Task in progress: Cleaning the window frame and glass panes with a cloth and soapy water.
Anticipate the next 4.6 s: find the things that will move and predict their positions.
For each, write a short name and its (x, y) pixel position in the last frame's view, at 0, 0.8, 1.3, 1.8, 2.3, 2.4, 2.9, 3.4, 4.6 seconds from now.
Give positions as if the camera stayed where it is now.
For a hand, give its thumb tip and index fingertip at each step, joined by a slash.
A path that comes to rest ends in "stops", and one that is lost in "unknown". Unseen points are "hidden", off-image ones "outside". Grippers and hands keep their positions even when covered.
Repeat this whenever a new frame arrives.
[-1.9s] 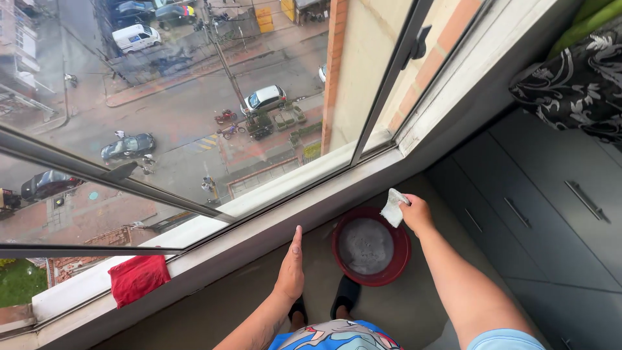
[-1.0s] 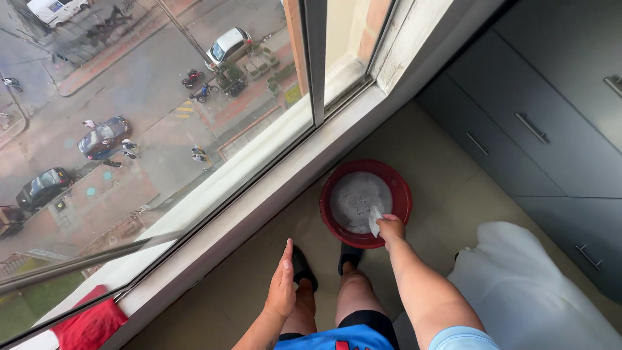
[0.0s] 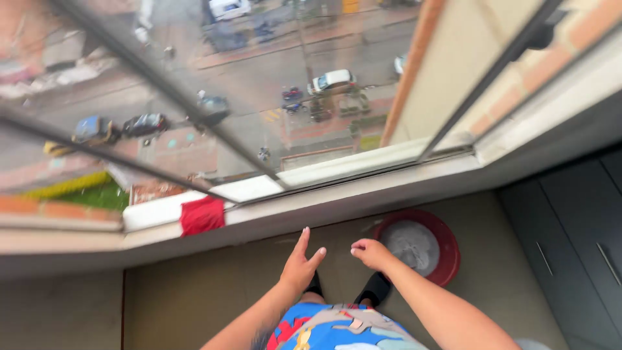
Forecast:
red cleaning cloth: (202, 216) (210, 210) (210, 231) (302, 212) (424, 217) (432, 203) (489, 183) (474, 169) (601, 93)
left hand: (321, 249)/(306, 227) (204, 239)/(194, 221) (201, 249)/(192, 217) (294, 222)/(301, 226) (407, 244)/(428, 202) (419, 227)/(435, 193) (471, 174)/(491, 158) (422, 169)/(430, 158) (419, 178)/(426, 176)
right hand: (353, 250)/(353, 246) (219, 210)/(229, 211) (216, 222)/(211, 226) (337, 198)/(313, 209) (450, 198)/(415, 179) (461, 194)/(431, 180) (535, 187)/(497, 155) (491, 166)/(476, 161) (593, 92)/(618, 81)

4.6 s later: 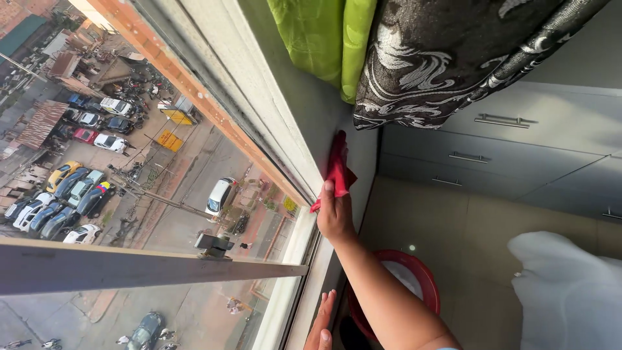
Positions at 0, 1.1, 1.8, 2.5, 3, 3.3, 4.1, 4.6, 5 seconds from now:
red cleaning cloth: (336, 170) (340, 168) (318, 77) outside hidden hidden hidden outside hidden
left hand: (325, 326)/(330, 294) (313, 345)/(319, 306) outside/(249, 127) unknown
right hand: (331, 180)/(335, 150) (332, 178)/(322, 186) (316, 127)/(317, 126) outside unknown

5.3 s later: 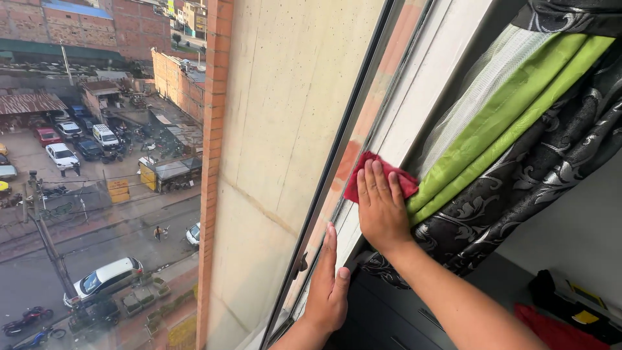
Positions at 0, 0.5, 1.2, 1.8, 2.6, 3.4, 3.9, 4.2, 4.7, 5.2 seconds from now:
red cleaning cloth: (379, 179) (408, 105) (347, 237) (312, 305) (342, 341) (327, 274) (370, 211) (351, 243) (319, 295) (317, 303)
left hand: (348, 266)/(332, 228) (345, 277)/(333, 240) (331, 342)/(320, 300) outside/(298, 333) (320, 344)/(304, 326) (345, 277)/(329, 255) (396, 215)/(375, 196) (373, 249)/(356, 231) (336, 296)/(321, 282) (329, 300)/(314, 289)
right hand: (363, 194)/(366, 166) (383, 127)/(396, 94) (333, 254)/(335, 231) (314, 313)/(310, 299) (356, 329)/(355, 324) (361, 333)/(350, 319) (364, 328)/(351, 324) (362, 339)/(353, 338) (367, 348)/(357, 349) outside

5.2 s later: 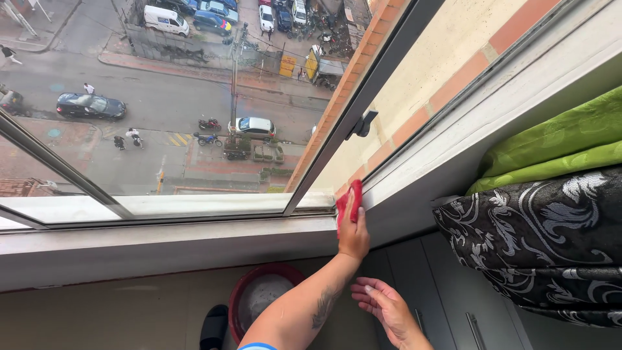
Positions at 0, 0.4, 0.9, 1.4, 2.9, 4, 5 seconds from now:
red cleaning cloth: (350, 203) (366, 197) (334, 219) (355, 209) (356, 200) (374, 187) (371, 191)
left hand: (363, 208)/(356, 190) (383, 208)/(376, 184) (345, 223)/(338, 207) (369, 217)/(363, 198) (369, 205)/(367, 190) (383, 196)/(386, 183) (379, 198)/(382, 184)
right hand: (368, 287)/(358, 281) (370, 292)/(360, 287) (363, 297)/(353, 293) (349, 304)/(342, 303) (360, 306)/(350, 303) (342, 286)/(334, 283) (337, 296)/(329, 295)

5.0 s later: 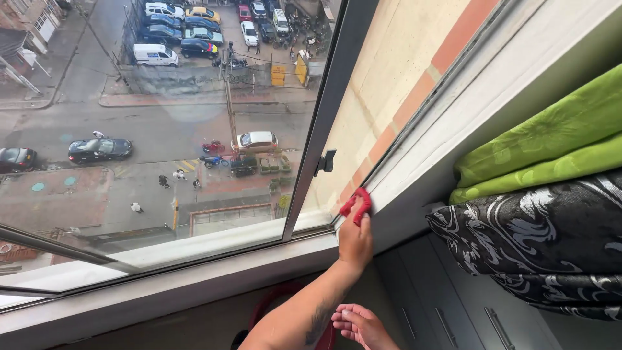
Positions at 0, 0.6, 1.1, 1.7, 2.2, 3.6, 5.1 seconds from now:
red cleaning cloth: (357, 205) (340, 222) (316, 238) (331, 234) (331, 235) (337, 237) (264, 232)
sliding glass window pane: (170, 131) (170, 131) (170, 131) (170, 131) (170, 131) (170, 131) (119, 128)
left hand: (365, 212)/(367, 196) (348, 232)/(346, 215) (324, 228)/(327, 228) (326, 234)/(333, 226) (336, 237)/(341, 237) (243, 293)/(248, 284) (95, 302)/(104, 295)
right hand: (346, 308)/(339, 307) (343, 319)/(336, 320) (351, 329)/(343, 330) (355, 322)/(346, 320) (353, 325)/(345, 325) (324, 240)/(333, 228) (275, 226)/(284, 203)

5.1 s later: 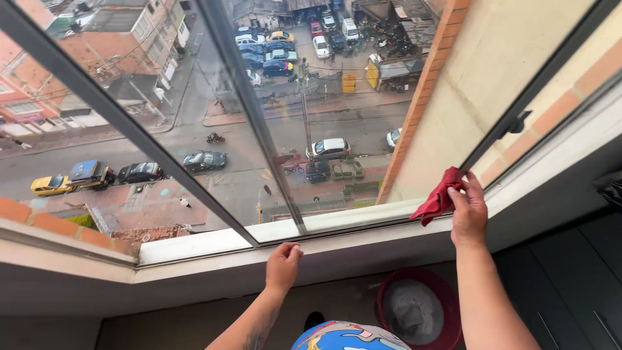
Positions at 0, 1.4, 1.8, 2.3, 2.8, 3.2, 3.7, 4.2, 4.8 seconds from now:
red cleaning cloth: (439, 196) (416, 222) (428, 250) (460, 289) (458, 314) (398, 275) (265, 285) (190, 258) (196, 248)
sliding glass window pane: (340, 117) (291, 132) (313, 151) stops
left hand: (298, 249)/(299, 247) (209, 238)/(211, 241) (331, 262)/(329, 255) (408, 279)/(406, 273) (410, 287)/(408, 282) (385, 274)/(386, 267) (249, 276)/(246, 266) (170, 254)/(166, 242) (196, 265)/(198, 248)
right hand: (452, 190)/(457, 172) (432, 216)/(427, 200) (455, 243)/(449, 234) (476, 288)/(476, 285) (473, 308)/(471, 307) (422, 265)/(409, 259) (287, 289)/(288, 288) (206, 269)/(207, 272) (217, 260)/(210, 262)

